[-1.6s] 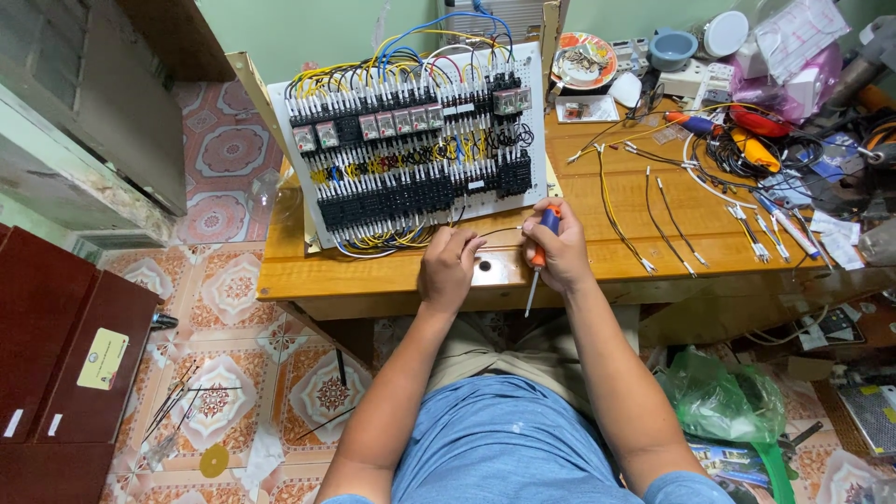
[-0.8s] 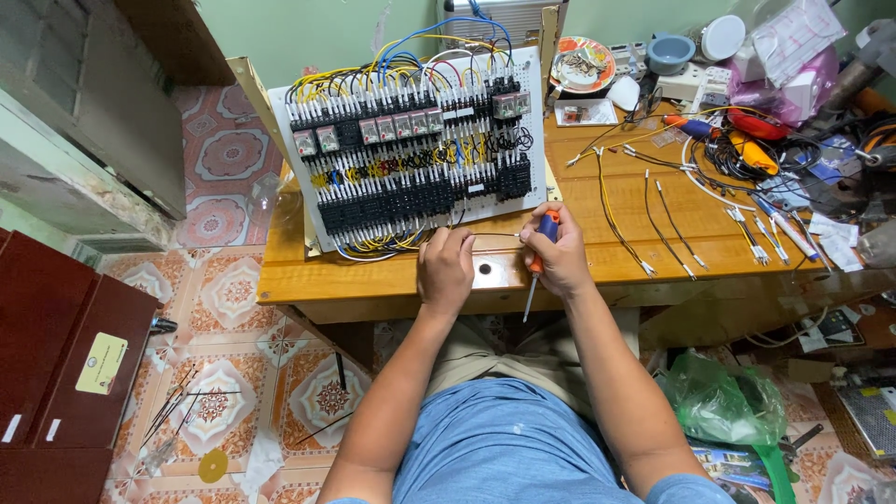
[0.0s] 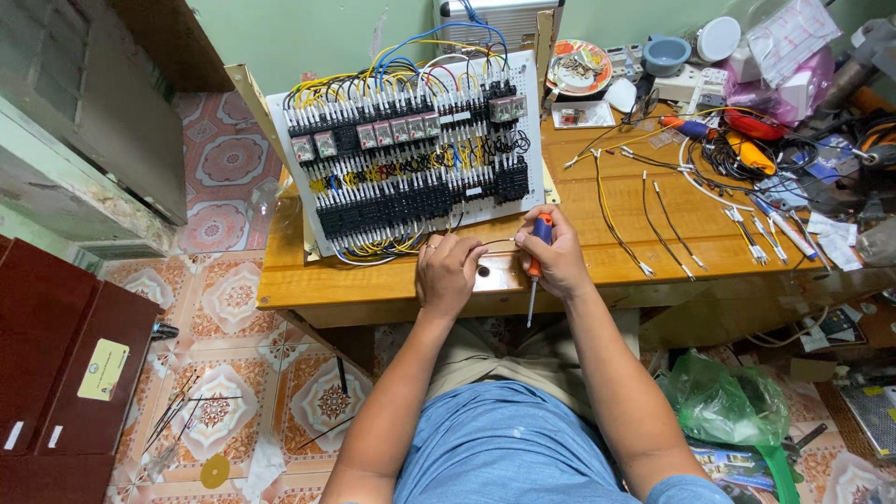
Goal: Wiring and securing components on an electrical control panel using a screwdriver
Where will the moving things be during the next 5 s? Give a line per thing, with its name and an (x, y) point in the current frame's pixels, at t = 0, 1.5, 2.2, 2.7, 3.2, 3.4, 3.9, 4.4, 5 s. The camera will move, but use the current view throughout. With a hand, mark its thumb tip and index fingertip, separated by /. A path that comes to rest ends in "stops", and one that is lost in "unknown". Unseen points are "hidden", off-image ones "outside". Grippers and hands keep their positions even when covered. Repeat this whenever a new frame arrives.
orange and blue screwdriver: (536, 255) (532, 257) (530, 257) (527, 258) (530, 257) (529, 257) (528, 259) (565, 266) (771, 208)
left hand: (488, 248)/(479, 246) (494, 253)/(485, 251) (491, 254)/(487, 252) (487, 253)/(484, 254) (494, 252)/(489, 247) (491, 251)/(489, 248) (487, 253)/(489, 253) (499, 259)/(499, 241) (502, 253)/(495, 231)
right hand: (516, 238)/(529, 217) (511, 242)/(518, 221) (506, 251)/(511, 225) (501, 253)/(506, 227) (505, 250)/(512, 227) (505, 250)/(511, 225) (504, 252)/(503, 230) (536, 264)/(533, 245) (743, 204)/(750, 189)

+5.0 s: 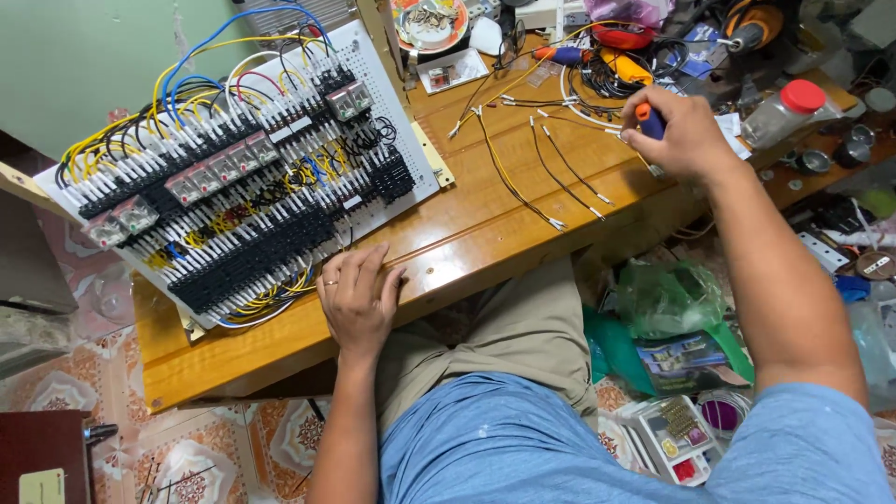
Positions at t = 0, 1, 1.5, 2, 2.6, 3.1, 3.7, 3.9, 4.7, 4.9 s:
orange and blue screwdriver: (652, 133) (593, 85) (593, 96) (401, 248) (354, 236) (356, 245) (350, 242) (345, 246) (353, 233) (339, 239)
left hand: (401, 266)/(384, 247) (392, 262)/(386, 263) (371, 260)/(363, 258) (385, 264)/(367, 252) (385, 266)/(371, 266) (385, 267)/(371, 267) (384, 267)/(372, 267) (385, 266)/(372, 264) (389, 268)/(372, 258) (387, 265)/(370, 266)
right hand: (626, 135)/(628, 118) (578, 97)/(576, 83) (556, 95)/(563, 74) (381, 253)/(385, 255) (341, 248)/(344, 254) (345, 251)/(348, 257) (345, 250)/(344, 258) (353, 269)/(335, 271) (342, 253)/(342, 242) (352, 261)/(331, 248)

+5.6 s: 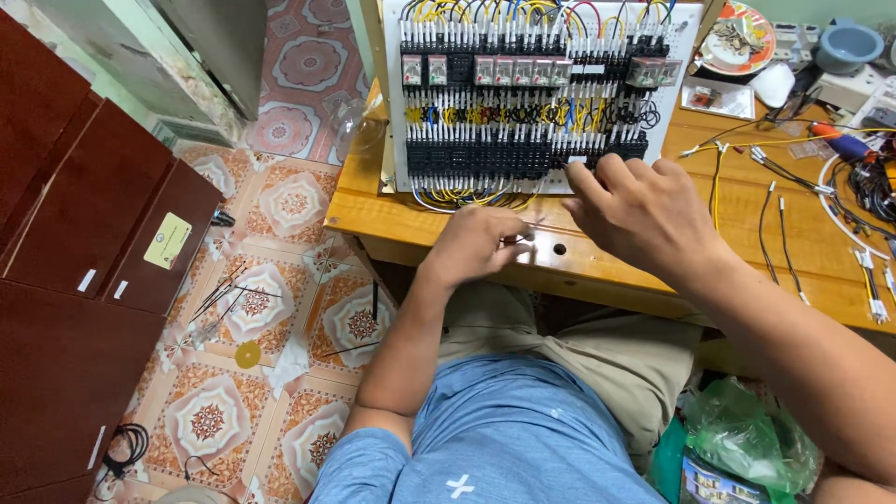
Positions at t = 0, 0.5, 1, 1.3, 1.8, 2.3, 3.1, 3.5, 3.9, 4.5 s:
orange and blue screwdriver: hidden hidden (576, 189) (575, 187) (573, 188) (577, 183) (573, 184) (559, 198) (566, 191) (565, 189)
short yellow wire with white ends: (531, 224) (541, 233) (522, 208) (522, 208) (527, 198) (534, 197) (536, 199) (533, 200) hidden hidden
left hand: (530, 251)/(526, 241) (551, 245)/(543, 232) (536, 217)/(527, 198) (531, 215)/(524, 202) (529, 215)/(525, 204) (534, 210)/(532, 201) (534, 209)/(535, 195) (531, 208)/(533, 197) (546, 222)/(534, 212) (545, 220)/(532, 213)
right hand: (578, 195)/(578, 174) (586, 190)/(587, 179) (578, 187)/(592, 192) (580, 189)/(584, 193) (576, 191)/(586, 196) (583, 183)/(594, 192) (574, 193)/(581, 188) (552, 224)/(555, 210) (560, 213)/(570, 193) (561, 219)/(561, 198)

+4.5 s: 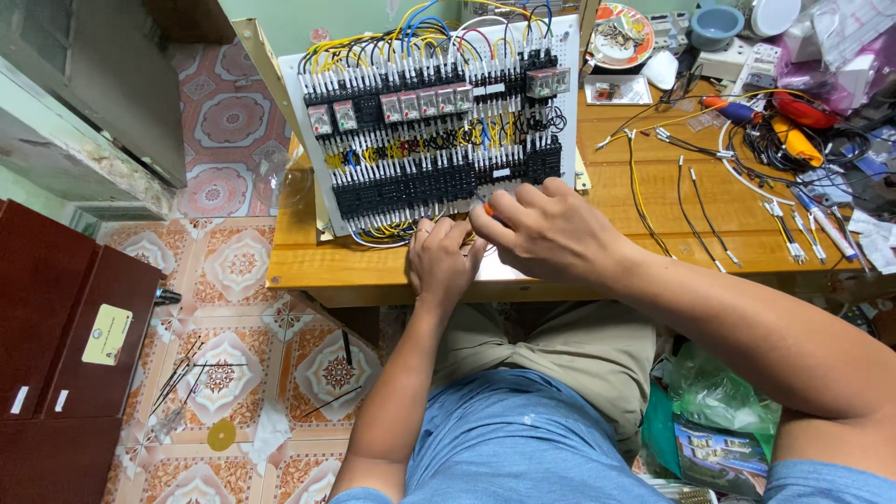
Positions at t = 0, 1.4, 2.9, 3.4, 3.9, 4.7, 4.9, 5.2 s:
orange and blue screwdriver: (491, 210) (487, 211) hidden hidden hidden (488, 239) (477, 246) (457, 245)
short yellow wire with white ends: hidden hidden (469, 172) (473, 173) (444, 180) (417, 263) (430, 285) (430, 285)
left hand: (485, 238)/(472, 233) (483, 240)/(472, 234) (489, 222)/(472, 224) (490, 223)/(473, 225) (482, 222)/(466, 229) (426, 250)/(422, 244) (385, 251)/(376, 238) (406, 253)/(407, 242)

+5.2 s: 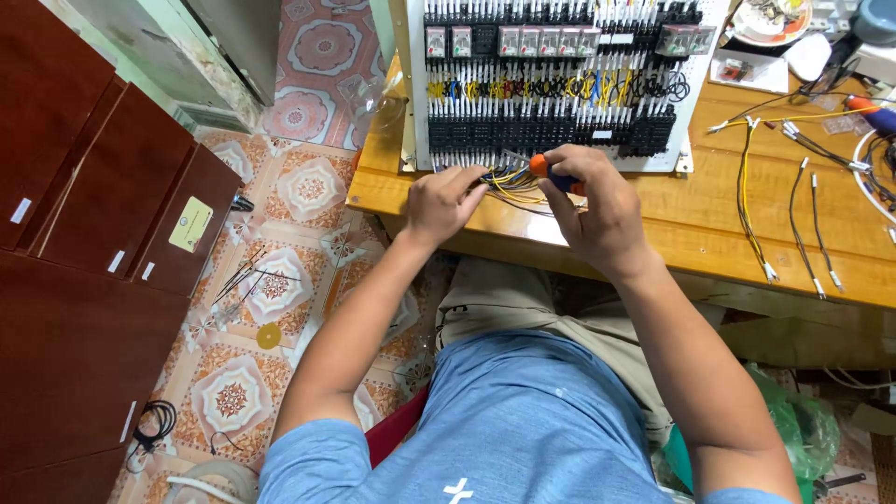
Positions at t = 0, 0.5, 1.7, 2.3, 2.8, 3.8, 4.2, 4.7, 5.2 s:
orange and blue screwdriver: (550, 171) (544, 169) hidden hidden hidden hidden hidden (503, 154) (492, 162)
left hand: (483, 185)/(487, 175) (493, 177)/(492, 173) (486, 174)/(481, 176) (483, 195)/(482, 196) (486, 185)/(493, 191) (492, 186)/(493, 189) (486, 185)/(486, 193) (491, 194)/(490, 194) (488, 187)/(475, 208)
right hand: (540, 179)/(557, 172) (530, 179)/(543, 170) (500, 183)/(503, 182) (520, 174)/(514, 163) (514, 179)/(502, 156) (514, 187)/(512, 171) (500, 181)/(519, 179) (498, 160)/(508, 149) (486, 191)/(489, 171)

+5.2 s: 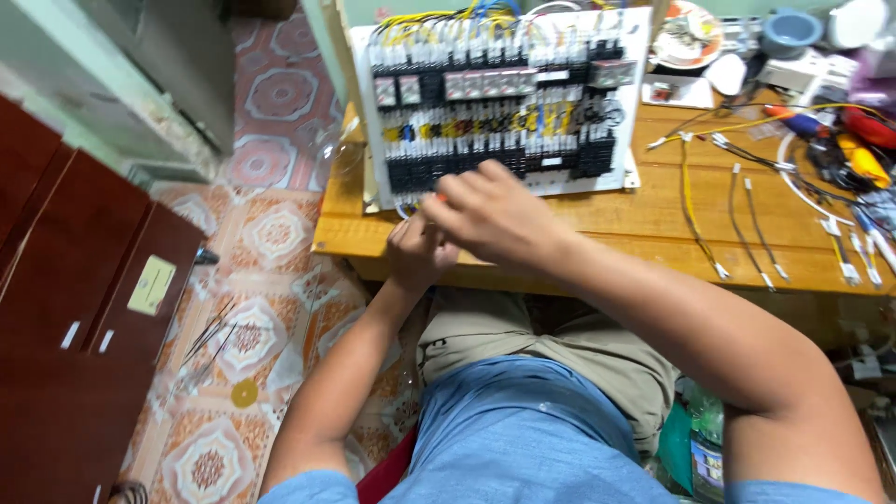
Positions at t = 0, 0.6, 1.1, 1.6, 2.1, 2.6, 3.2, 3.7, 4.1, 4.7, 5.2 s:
orange and blue screwdriver: (442, 200) hidden hidden hidden hidden (416, 243) (617, 258) (632, 250) stops
short yellow wire with white ends: hidden hidden hidden hidden hidden hidden (571, 237) (594, 224) (595, 220) (592, 205) (593, 223)
left hand: (445, 222)/(435, 244) (454, 228)/(443, 242) (422, 267)/(412, 277) (414, 275)/(406, 281) (437, 236)/(428, 239) (455, 232)/(446, 232) (554, 251)/(551, 236) (583, 225)/(580, 223) (581, 217)/(572, 214) (575, 211)/(569, 210) (582, 221)/(587, 218)
right hand: (440, 228)/(441, 209) (403, 247)/(395, 238) (422, 232)/(408, 212) (431, 220)/(410, 210) (424, 216)/(408, 202) (409, 234)/(413, 216) (592, 225)/(584, 214) (613, 221)/(622, 212) (614, 226)/(622, 209) (620, 223)/(628, 208) (614, 221)/(618, 211)

